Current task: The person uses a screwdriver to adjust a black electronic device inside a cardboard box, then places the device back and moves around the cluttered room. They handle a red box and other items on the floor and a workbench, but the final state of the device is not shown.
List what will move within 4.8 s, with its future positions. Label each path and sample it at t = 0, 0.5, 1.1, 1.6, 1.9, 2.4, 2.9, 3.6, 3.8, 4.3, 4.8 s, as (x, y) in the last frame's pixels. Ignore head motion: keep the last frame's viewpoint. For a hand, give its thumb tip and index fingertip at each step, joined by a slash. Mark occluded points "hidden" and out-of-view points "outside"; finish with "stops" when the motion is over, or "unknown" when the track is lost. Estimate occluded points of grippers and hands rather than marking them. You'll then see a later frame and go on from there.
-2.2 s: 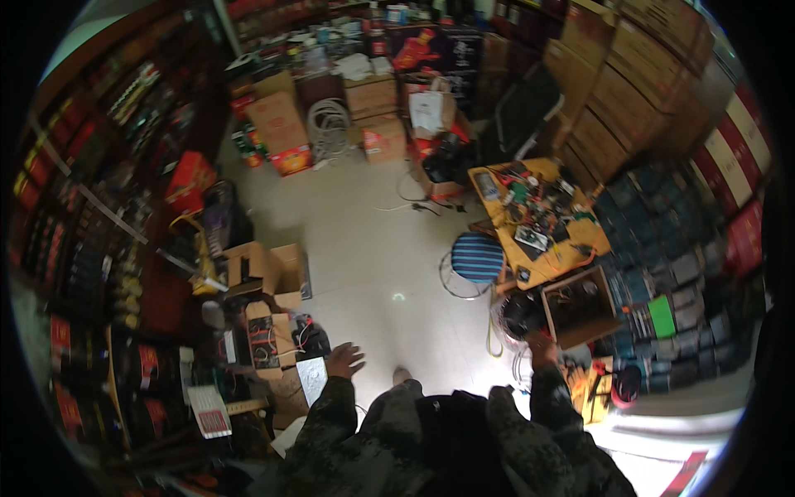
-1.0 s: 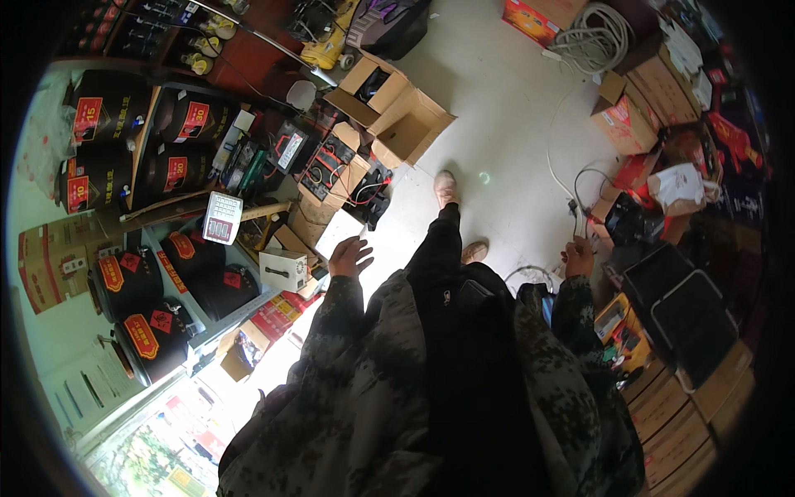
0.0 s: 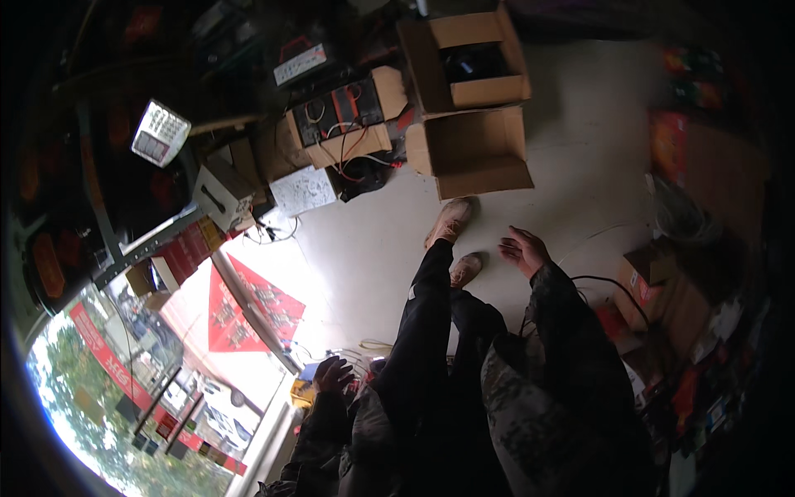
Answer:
empty open cardboard box: (473, 149) (473, 149) (501, 196) (434, 244) (368, 270) (267, 313) (240, 327) (216, 365) (227, 368) (218, 371) (250, 414)
left hand: (335, 363)/(335, 358) (353, 366)/(354, 360) (370, 366)/(368, 356) (338, 398)/(339, 387) (334, 404)/(335, 395) (293, 408)/(294, 400) (279, 421)/(280, 413) (288, 417)/(287, 408) (291, 410)/(291, 403) (293, 412)/(296, 404) (291, 418)/(300, 399)
right hand: (513, 228)/(509, 230) (516, 180)/(517, 184) (539, 224)/(543, 218) (505, 263)/(511, 243) (430, 272)/(439, 245) (298, 312)/(303, 294) (253, 317)/(255, 307) (242, 370)/(247, 367) (245, 361)/(247, 355) (216, 356)/(215, 348) (227, 397)/(227, 391)

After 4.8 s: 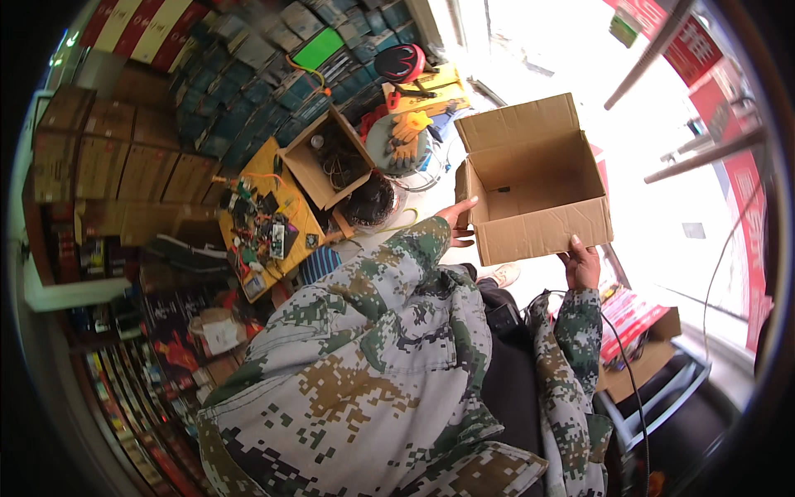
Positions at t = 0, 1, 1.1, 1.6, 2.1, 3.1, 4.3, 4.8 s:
empty open cardboard box: (534, 180) (428, 58) (418, 38) outside outside outside outside hidden
left hand: (475, 201)/(471, 211) (366, 151)/(362, 140) (360, 138)/(353, 125) (295, 81)/(293, 70) outside outside (426, 359)/(420, 351) (442, 343)/(433, 335)
right hand: (577, 239)/(575, 228) (522, 103)/(517, 97) (524, 84)/(520, 76) (517, 34)/(491, 23) (581, 65)/(565, 61) (579, 80)/(564, 78) (490, 219)/(478, 213) (553, 220)/(548, 224)

